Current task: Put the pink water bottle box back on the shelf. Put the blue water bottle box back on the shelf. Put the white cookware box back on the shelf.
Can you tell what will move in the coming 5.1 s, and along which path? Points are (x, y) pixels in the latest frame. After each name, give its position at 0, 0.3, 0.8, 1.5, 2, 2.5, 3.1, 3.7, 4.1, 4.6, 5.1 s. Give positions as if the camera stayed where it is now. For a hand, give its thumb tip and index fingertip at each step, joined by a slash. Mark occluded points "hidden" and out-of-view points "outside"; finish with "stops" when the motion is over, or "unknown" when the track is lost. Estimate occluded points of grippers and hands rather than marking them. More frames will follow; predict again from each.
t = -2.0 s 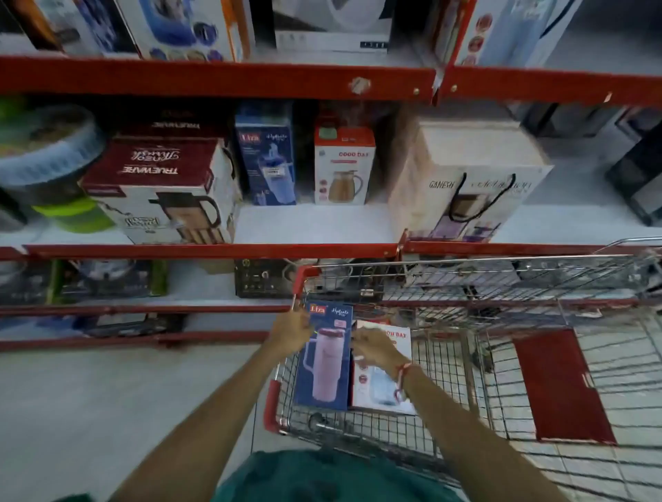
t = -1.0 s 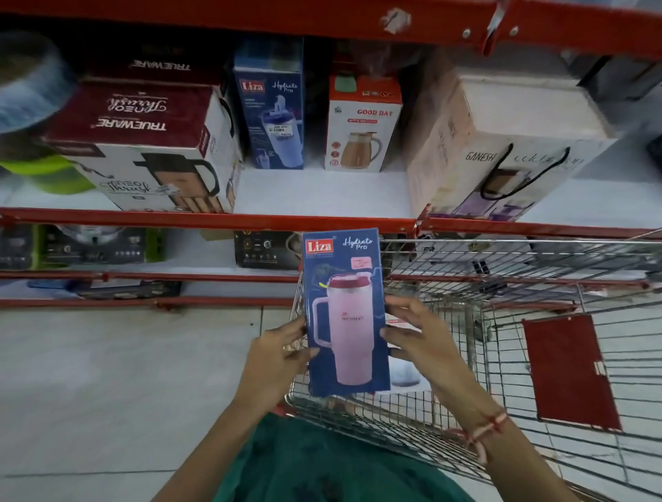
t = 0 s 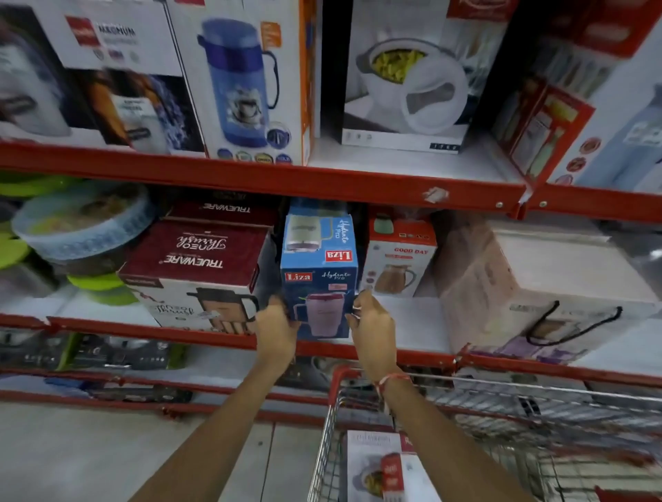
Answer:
white and orange Good Day box with blue jug picture: (412, 476) (412, 476) (412, 476) (463, 500) outside (538, 337) (467, 276) (429, 287) stops
white Rishabh casserole box: (370, 468) (370, 468) (370, 468) (370, 468) (370, 468) (370, 468) (370, 468) (400, 489) (399, 494) outside (426, 492)
left hand: (302, 320)/(288, 310) (294, 326)/(281, 316) (321, 358)/(305, 339) (385, 492)/(386, 474) (385, 473)/(378, 428) (385, 347)/(384, 335) (366, 314)/(361, 308) (357, 479)/(352, 470) outside outside/(344, 488) outside/(328, 461)
right hand: (346, 315)/(354, 303) (340, 325)/(350, 310) (379, 374)/(383, 370) (440, 490)/(446, 466) (463, 468)/(466, 423) (452, 349)/(468, 334) (421, 322)/(439, 308) (414, 500)/(438, 484) outside outside outside/(494, 452)

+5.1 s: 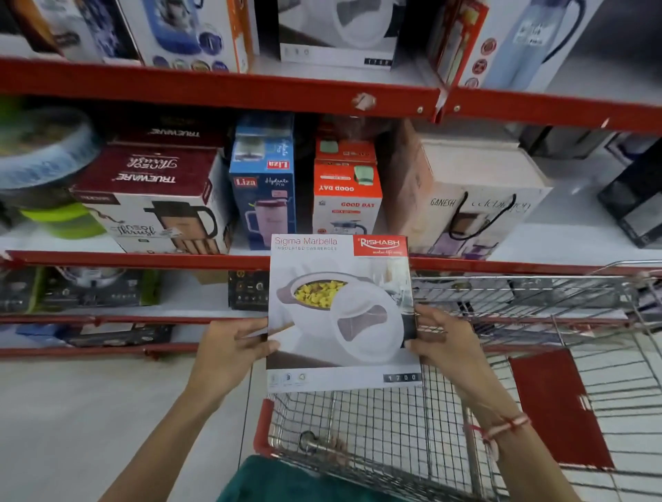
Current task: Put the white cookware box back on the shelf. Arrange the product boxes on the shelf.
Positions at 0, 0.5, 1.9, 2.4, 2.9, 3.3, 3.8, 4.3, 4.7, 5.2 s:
blue Liza box with pink tumbler picture: (264, 195) (264, 195) (264, 195) (266, 192) (259, 198) (262, 186) (260, 180) stops
white Rishabh casserole box: (343, 313) (337, 229) outside stops
left hand: (277, 347)/(277, 320) (266, 273)/(259, 241) (270, 39)/(264, 16) (235, 158)/(236, 148) (227, 173)/(226, 162) (250, 157)/(257, 149) (321, 169)/(338, 192) (322, 160)/(332, 165) (293, 47)/(255, 1) (284, 53)/(263, 12)
right hand: (409, 349)/(411, 307) (406, 272)/(418, 230) (390, 44)/(411, 7) (264, 200)/(293, 150) (265, 205)/(293, 159) (325, 185)/(334, 166) (354, 208)/(372, 190) (364, 183)/(378, 163) (363, 67)/outside (371, 70)/(424, 2)

